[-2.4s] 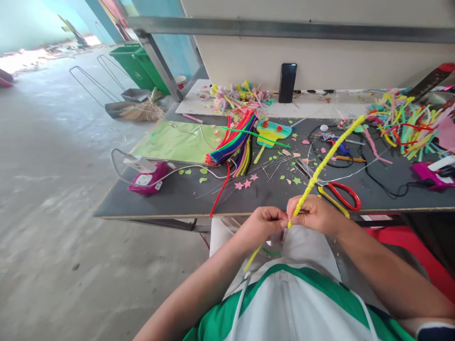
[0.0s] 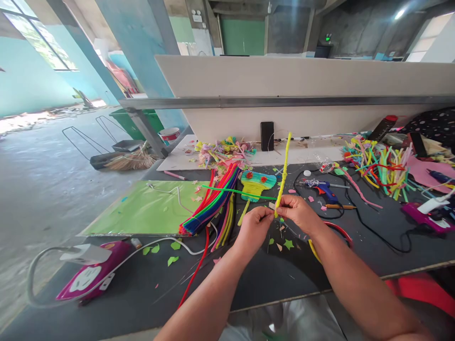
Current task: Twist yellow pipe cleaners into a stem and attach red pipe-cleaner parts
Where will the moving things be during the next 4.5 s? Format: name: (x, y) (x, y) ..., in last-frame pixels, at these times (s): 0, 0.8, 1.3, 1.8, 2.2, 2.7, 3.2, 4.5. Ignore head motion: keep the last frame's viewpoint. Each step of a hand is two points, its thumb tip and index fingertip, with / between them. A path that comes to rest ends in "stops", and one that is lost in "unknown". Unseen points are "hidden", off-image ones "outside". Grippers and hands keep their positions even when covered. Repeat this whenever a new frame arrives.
twisted yellow pipe cleaner stem: (283, 183) (285, 194) (282, 196) (275, 186) (280, 183) (282, 182) (280, 185) (285, 184)
left hand: (273, 215)/(275, 219) (283, 223)/(280, 228) (279, 221)/(279, 226) (270, 212)/(271, 217) (271, 215)/(275, 220) (271, 216)/(276, 219) (272, 215)/(272, 219) (269, 212)/(270, 215)
right hand: (275, 209)/(278, 212) (283, 217)/(281, 219) (280, 215)/(278, 216) (275, 203)/(275, 204) (269, 208)/(278, 215) (272, 208)/(277, 214) (272, 209)/(274, 213) (271, 204)/(275, 207)

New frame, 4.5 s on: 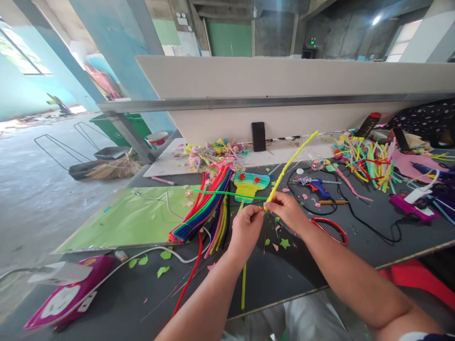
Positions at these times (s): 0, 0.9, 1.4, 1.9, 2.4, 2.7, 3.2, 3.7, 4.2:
twisted yellow pipe cleaner stem: (278, 183) (273, 188) (273, 187) (270, 190) (272, 191) (274, 188) (272, 190) (261, 188) (263, 186)
left hand: (263, 212)/(264, 216) (268, 214)/(267, 221) (268, 214)/(270, 219) (270, 215)/(272, 221) (271, 218)/(272, 224) (270, 216)/(270, 218) (271, 215)/(269, 223) (273, 216)/(272, 223) (268, 218)/(263, 225)
right hand: (265, 205)/(269, 207) (267, 207)/(268, 211) (267, 205)/(268, 208) (268, 206)/(268, 210) (270, 209)/(268, 212) (271, 204)/(270, 209) (268, 205)/(276, 209) (265, 211)/(271, 214) (270, 220)/(266, 213)

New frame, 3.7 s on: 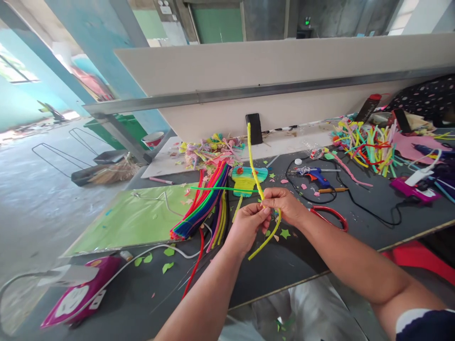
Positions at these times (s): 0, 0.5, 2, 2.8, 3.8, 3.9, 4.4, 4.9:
twisted yellow pipe cleaner stem: (257, 180) (259, 178) (261, 166) (259, 165) (247, 167) (247, 166) (250, 164) (243, 168)
left hand: (271, 207)/(271, 215) (265, 210)/(261, 217) (263, 204)/(259, 202) (260, 202)/(259, 200) (254, 199)/(254, 202) (254, 199)/(254, 202) (256, 199)/(255, 200) (258, 200)/(256, 206)
right hand: (262, 202)/(269, 206) (267, 212)/(263, 205) (257, 203)/(260, 206) (260, 203)/(262, 207) (255, 208)/(259, 210) (255, 207)/(258, 209) (260, 201)/(262, 205) (258, 203)/(260, 206)

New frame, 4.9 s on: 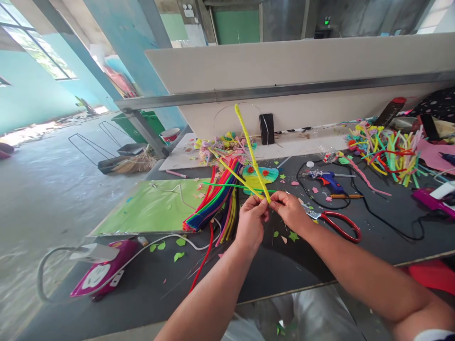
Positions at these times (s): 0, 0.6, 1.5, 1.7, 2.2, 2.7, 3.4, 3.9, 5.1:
twisted yellow pipe cleaner stem: (256, 167) (272, 164) (271, 159) (276, 166) (273, 168) (268, 170) (292, 177) (287, 171) (231, 187)
left hand: (270, 200)/(266, 205) (271, 201)/(271, 196) (270, 201)/(271, 199) (268, 199)/(267, 200) (272, 199)/(270, 203) (269, 201)/(267, 202) (274, 201)/(275, 202) (276, 204)/(274, 202) (265, 197)/(264, 198)
right hand: (269, 203)/(270, 206) (274, 196)/(275, 199) (272, 202)/(269, 204) (274, 203)/(269, 204) (274, 197)/(276, 199) (274, 197)/(271, 196) (275, 194)/(275, 194) (274, 196)/(274, 198) (270, 202)/(266, 193)

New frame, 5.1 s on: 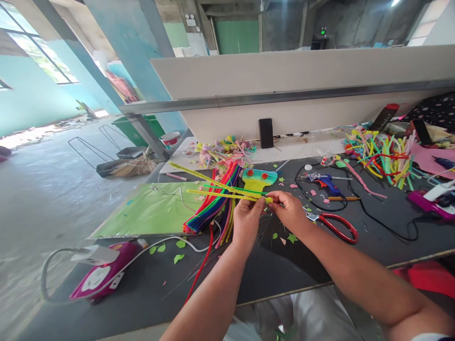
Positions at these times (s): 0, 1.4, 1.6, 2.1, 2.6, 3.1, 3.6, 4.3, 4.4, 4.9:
twisted yellow pipe cleaner stem: (231, 189) (250, 177) (248, 177) (252, 174) (262, 178) (290, 173) (264, 169) (272, 179) (277, 183) (295, 182)
left hand: (264, 199)/(264, 200) (266, 202)/(265, 205) (266, 203)/(264, 206) (268, 203)/(265, 205) (269, 208)/(265, 208) (272, 202)/(267, 198) (270, 203)/(267, 203) (272, 208)/(267, 209) (273, 210)/(268, 212) (273, 216)/(270, 217)
right hand: (269, 204)/(266, 196) (268, 204)/(269, 211) (270, 204)/(271, 211) (272, 204)/(270, 213) (278, 194)/(272, 194) (284, 189)/(285, 194) (286, 195)/(283, 198) (273, 203)/(271, 207) stops

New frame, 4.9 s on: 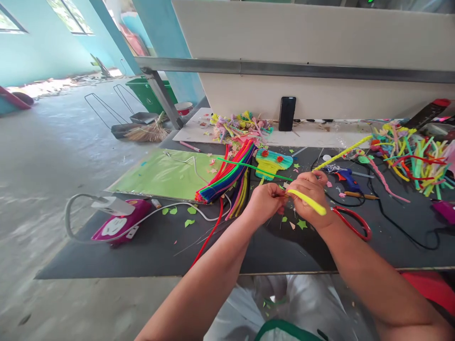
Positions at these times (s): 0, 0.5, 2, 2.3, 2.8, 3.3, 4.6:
twisted yellow pipe cleaner stem: (320, 168) (303, 172) (304, 161) (275, 146) (266, 149) (269, 151) (267, 146)
left hand: (288, 199)/(285, 200) (287, 191)/(282, 192) (293, 196)/(289, 197) (282, 182)/(277, 186) (283, 183)/(277, 188) (282, 181)/(277, 187) (283, 182)/(279, 182)
right hand: (293, 189)/(287, 194) (293, 185)/(293, 181) (295, 186)/(291, 184) (281, 189)/(285, 189) (283, 188)/(281, 190) (283, 185)/(281, 195) (280, 189)/(277, 188)

